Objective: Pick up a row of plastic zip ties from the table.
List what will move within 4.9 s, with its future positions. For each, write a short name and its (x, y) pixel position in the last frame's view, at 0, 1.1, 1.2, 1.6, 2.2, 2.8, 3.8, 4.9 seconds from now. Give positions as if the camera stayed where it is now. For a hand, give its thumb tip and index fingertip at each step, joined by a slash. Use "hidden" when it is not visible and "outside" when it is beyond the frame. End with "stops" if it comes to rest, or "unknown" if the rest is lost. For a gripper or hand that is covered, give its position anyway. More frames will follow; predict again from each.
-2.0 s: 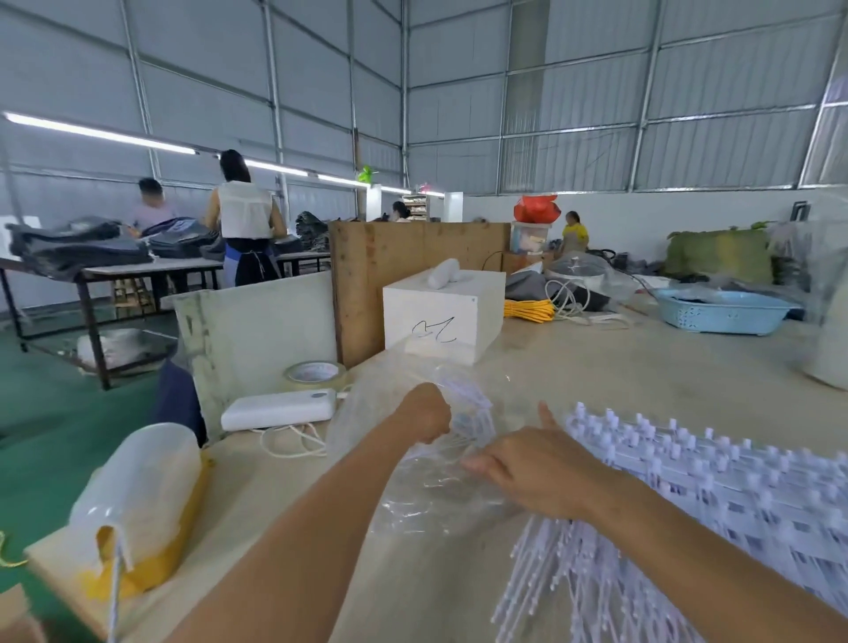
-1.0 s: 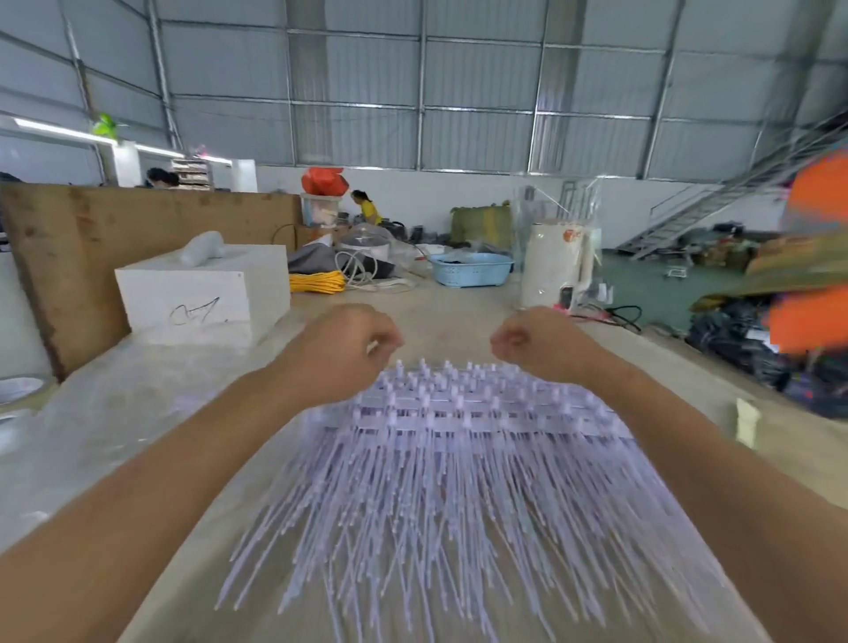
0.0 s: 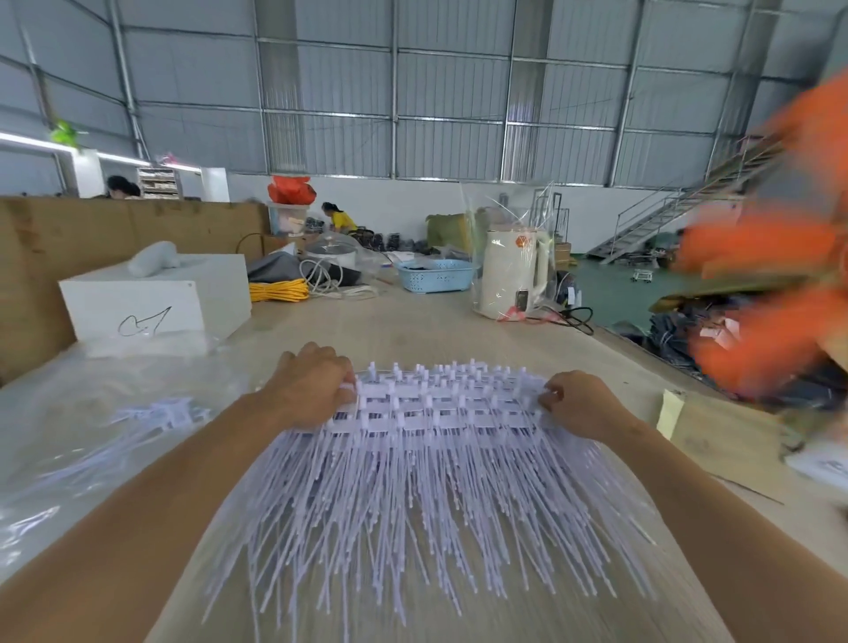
row of white zip ties: (431, 418) (390, 416) (386, 419) (410, 414) (328, 438) (326, 433) (327, 443) (321, 443)
left hand: (355, 382)/(355, 375) (276, 414)/(268, 410) (264, 424)/(254, 420) (461, 373)/(441, 357) (504, 390)/(494, 379) (526, 391)/(513, 382) (520, 374)/(525, 392) (515, 382)/(526, 383)
right hand: (545, 396)/(553, 404) (510, 411)/(510, 390) (506, 411)/(506, 392) (497, 371)/(502, 360) (541, 361)/(529, 363) (527, 348)/(543, 387) (526, 371)/(530, 378) (590, 304)/(588, 311)

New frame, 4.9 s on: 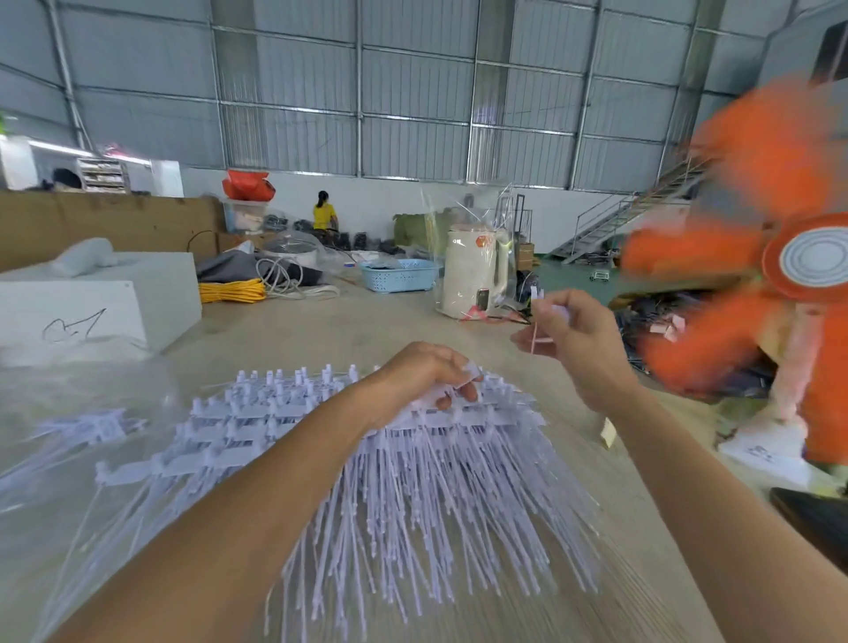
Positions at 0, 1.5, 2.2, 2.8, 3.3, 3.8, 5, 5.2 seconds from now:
row of white zip ties: (272, 451) (260, 449) (262, 446) (262, 444) (261, 439) (257, 440) (255, 434) (255, 433)
left hand: (464, 382)/(475, 382) (460, 398)/(442, 400) (446, 372)/(443, 395) (440, 368)/(447, 386) (431, 378)/(440, 379) (427, 374)/(440, 382) (434, 393)/(404, 392) (439, 399)/(405, 391)
right hand: (536, 304)/(534, 310) (443, 366)/(452, 395) (457, 356)/(444, 382) (457, 357)/(455, 373) (459, 354)/(456, 371) (503, 341)/(500, 340) (401, 369)/(421, 381) (410, 369)/(425, 386)

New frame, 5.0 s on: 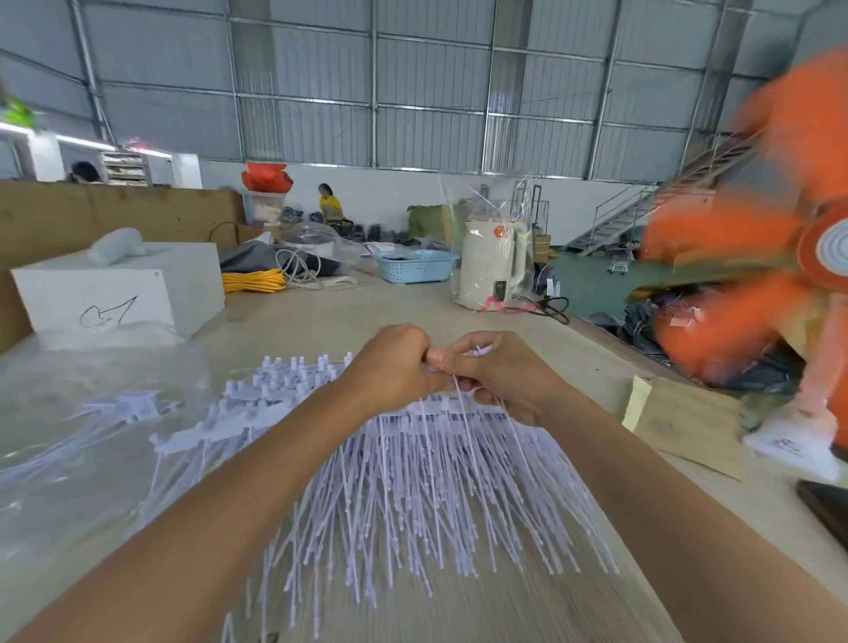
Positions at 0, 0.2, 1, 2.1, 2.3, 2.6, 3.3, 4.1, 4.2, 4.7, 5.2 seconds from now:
row of white zip ties: (285, 415) (284, 414) (268, 410) (327, 425) (332, 433) (321, 416) (211, 290) (322, 363) (328, 353) (328, 371) (362, 403)
left hand: (456, 379)/(426, 377) (462, 385)/(427, 377) (436, 354)/(436, 373) (407, 394)/(436, 385) (415, 417)/(428, 396) (432, 391)/(442, 378) (408, 293)/(402, 284) (470, 347)/(465, 327) (469, 346)/(464, 327) (466, 367)/(455, 372) (449, 366)/(440, 341)
right hand: (425, 355)/(444, 366) (433, 355)/(448, 371) (441, 354)/(448, 363) (497, 282)/(510, 304) (483, 285)/(505, 307) (473, 296)/(505, 283) (451, 360)/(457, 364) (451, 319)/(463, 329) (452, 319)/(460, 331) (458, 352)/(475, 357) (526, 291)/(548, 306)

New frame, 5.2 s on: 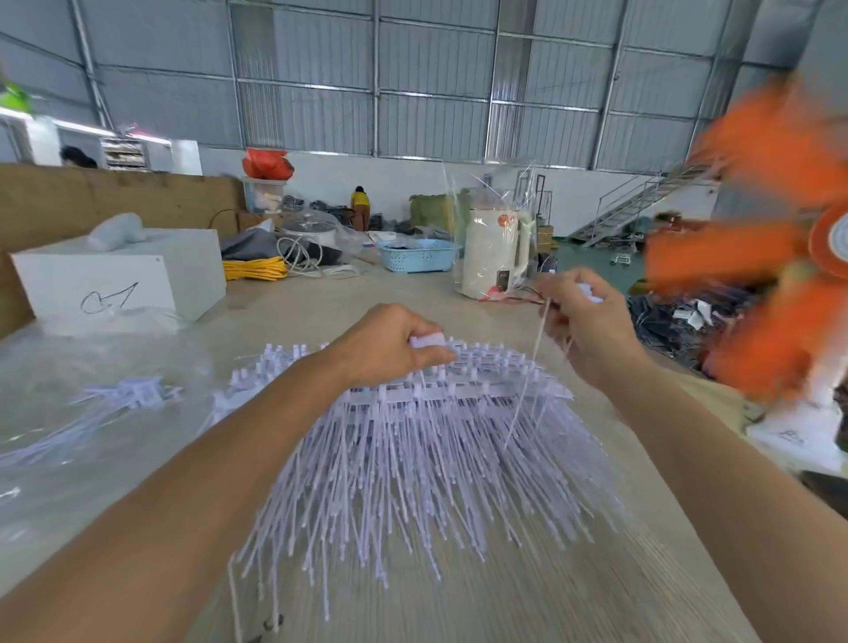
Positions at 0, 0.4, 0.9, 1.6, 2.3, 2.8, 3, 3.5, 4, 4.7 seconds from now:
row of white zip ties: (364, 391) (369, 390) (406, 335) (400, 352) (391, 365) (394, 362) (402, 359) (418, 373) (422, 334) (416, 341)
left hand: (452, 355)/(443, 329) (420, 358)/(447, 327) (434, 337)/(445, 314) (426, 323)/(427, 345) (408, 350)/(422, 356) (427, 342)/(429, 352) (426, 344)/(431, 357) (405, 388)/(416, 365) (432, 346)/(427, 326) (430, 348)/(416, 342)
right hand: (531, 279)/(553, 294) (536, 258)/(549, 260) (441, 281)/(446, 316) (423, 326)/(443, 333) (426, 348)/(437, 350) (497, 315)/(515, 309) (564, 245)/(599, 258) (500, 254)/(504, 261) (436, 294)/(454, 312) (415, 328)/(442, 332)

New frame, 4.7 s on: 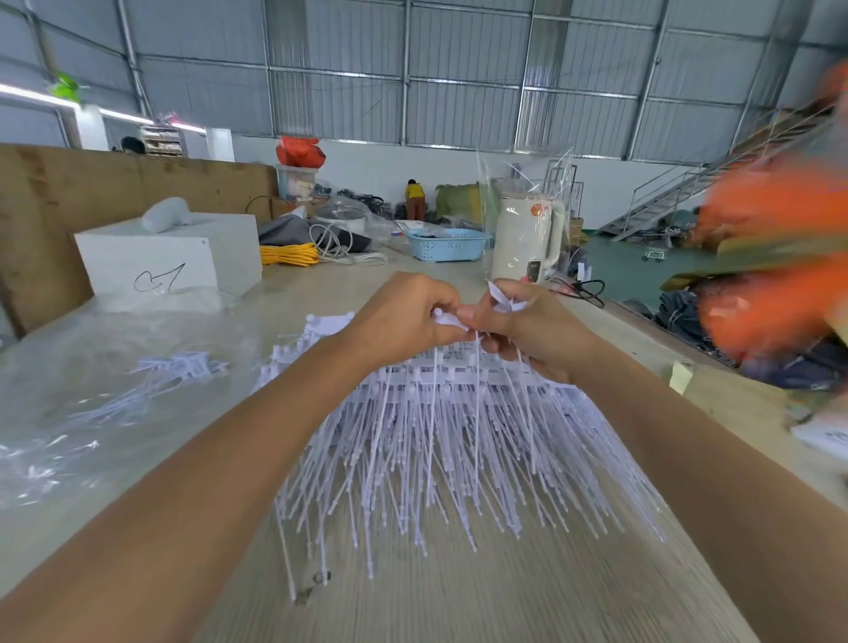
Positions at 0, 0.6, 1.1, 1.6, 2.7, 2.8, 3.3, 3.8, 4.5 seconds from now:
row of white zip ties: (457, 325) (443, 333) (433, 336) (436, 322) (475, 318) (468, 308) (504, 304) (513, 242) (360, 306)
left hand: (471, 332)/(457, 326) (457, 340)/(456, 339) (453, 325)/(445, 342) (464, 325)/(451, 315) (506, 316)/(498, 336) (504, 307)/(499, 328) (542, 274)/(537, 278) (548, 250)/(500, 186) (352, 309)/(373, 329)
right hand: (457, 312)/(483, 317) (453, 333)/(471, 336) (482, 311)/(509, 314) (635, 203)/(661, 205) (485, 243)/(477, 256) (527, 201)/(500, 213) (473, 198)/(452, 235) (488, 173)/(472, 181) (358, 233)/(343, 239)

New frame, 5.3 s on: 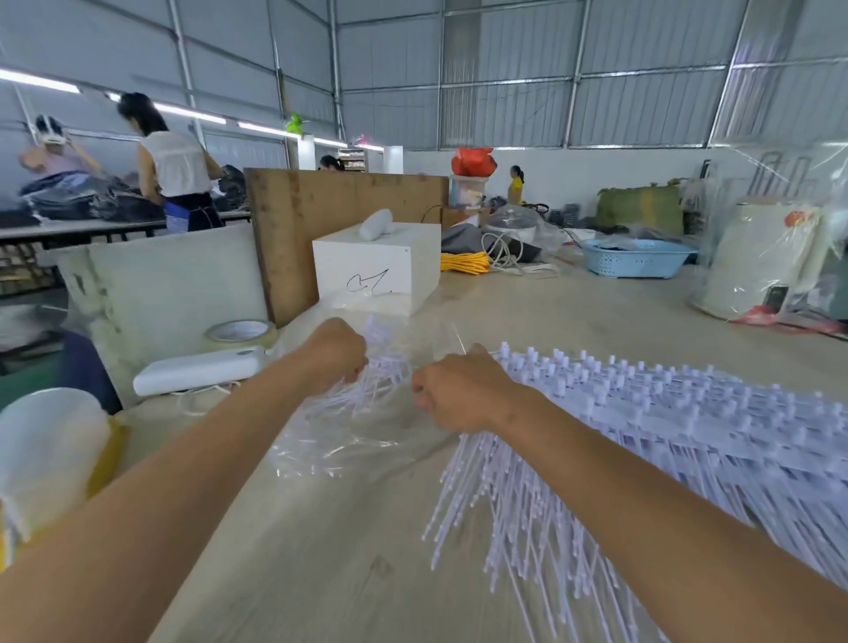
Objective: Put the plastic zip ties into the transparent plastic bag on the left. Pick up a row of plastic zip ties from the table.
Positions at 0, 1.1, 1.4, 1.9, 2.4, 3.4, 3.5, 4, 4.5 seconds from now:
row of white zip ties: (371, 361) (388, 371) stops
row of white zip ties: (662, 437) (662, 437) (713, 443) (714, 403) (710, 369) (681, 397) (682, 400) (681, 393) (673, 389)
left hand: (352, 351)/(360, 359) (663, 406)/(662, 398) (689, 446)/(660, 427) (810, 391)/(783, 355) (802, 367)/(759, 340) (721, 378)/(745, 397) (720, 378)/(744, 392) (733, 369)/(747, 378) (700, 381)/(732, 383)
right hand: (423, 390)/(420, 389) (782, 397)/(778, 406) (799, 443)/(779, 438) (807, 358)/(772, 388) (788, 317)/(777, 354) (752, 380)/(763, 382) (755, 377)/(764, 377) (768, 369)/(778, 367) outside

